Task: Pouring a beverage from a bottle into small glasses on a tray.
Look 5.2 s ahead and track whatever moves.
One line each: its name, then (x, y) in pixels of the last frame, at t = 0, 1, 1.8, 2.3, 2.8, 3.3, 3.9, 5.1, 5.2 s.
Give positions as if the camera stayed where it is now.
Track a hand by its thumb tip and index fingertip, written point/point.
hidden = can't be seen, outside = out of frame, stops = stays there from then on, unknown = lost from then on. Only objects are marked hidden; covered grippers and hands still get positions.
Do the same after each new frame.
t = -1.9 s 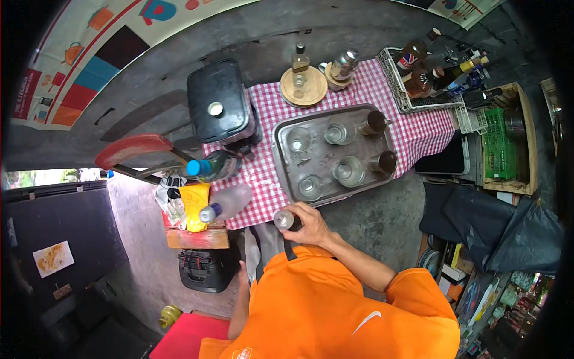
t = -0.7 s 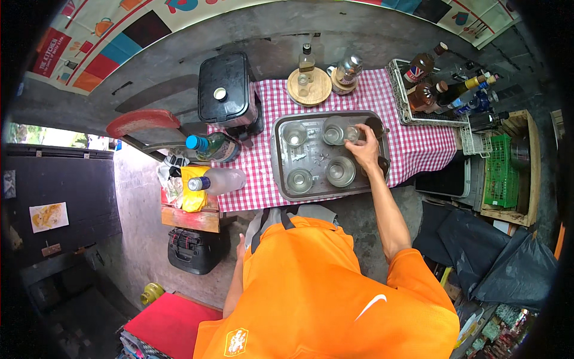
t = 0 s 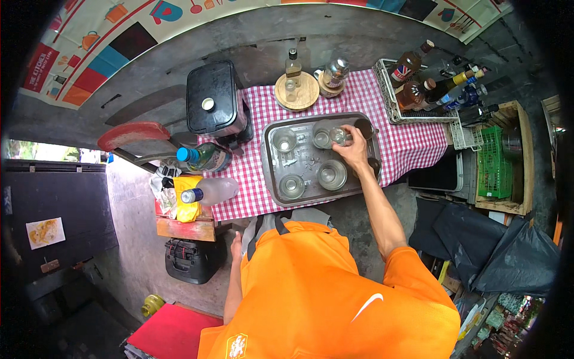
left hand: (237, 230)/(243, 237) (241, 240)/(248, 242) stops

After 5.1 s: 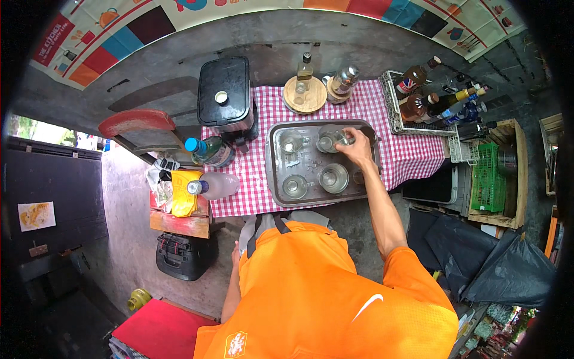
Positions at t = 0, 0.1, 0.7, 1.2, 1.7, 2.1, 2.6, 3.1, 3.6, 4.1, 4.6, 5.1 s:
small clear shot glass: (344, 137) (345, 137) (345, 136) (347, 134) (354, 133) (360, 129) (379, 115) (354, 137) (262, 207) hidden hidden hidden
right hand: (338, 146)/(345, 130) (339, 146)/(345, 131) (340, 145)/(344, 129) (342, 146)/(345, 129) (350, 143)/(353, 127) (359, 142)/(360, 124) (381, 128)/(379, 103) (353, 148)/(353, 132) (260, 216)/(264, 197) (256, 195)/(278, 178) (237, 263)/(281, 233) (216, 197)/(251, 168)

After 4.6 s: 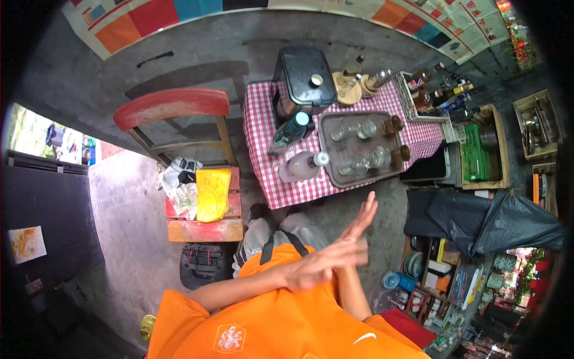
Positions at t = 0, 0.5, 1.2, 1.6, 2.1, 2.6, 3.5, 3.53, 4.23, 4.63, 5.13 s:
frosted bottle with blue neck label: (301, 167) (311, 168) (309, 179) (344, 200) (341, 206) (345, 213) stops
left hand: (327, 260)/(359, 242) (223, 242)/(223, 242) (223, 271)/(230, 273) (228, 256)/(235, 260) (229, 253)/(238, 258) (234, 254)/(242, 261) stops
right hand: (355, 233)/(377, 200) (289, 184)/(324, 152) (288, 185)/(307, 162) (325, 215)/(338, 185) (333, 218)/(338, 200) (336, 214)/(338, 198) stops

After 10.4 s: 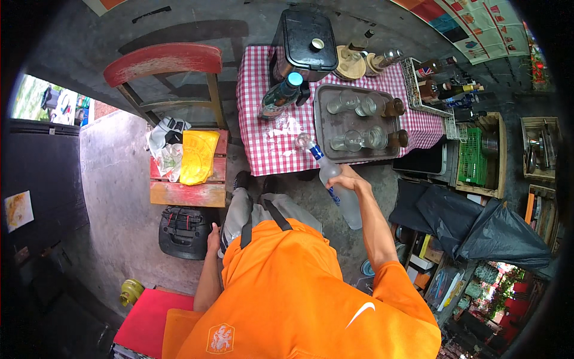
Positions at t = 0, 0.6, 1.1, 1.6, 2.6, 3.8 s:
frosted bottle with blue neck label: (339, 189) (328, 180) (306, 151) (286, 128) stops
left hand: (214, 221)/(222, 227) (213, 221)/(221, 227) (210, 215)/(219, 220) (205, 211)/(214, 217) (254, 173)/(268, 170) (200, 207)/(203, 201)
right hand: (331, 185)/(333, 175) (319, 183)/(325, 165) (298, 158)/(309, 135) (273, 137)/(296, 111) (272, 186)/(294, 169) (289, 154)/(294, 138)

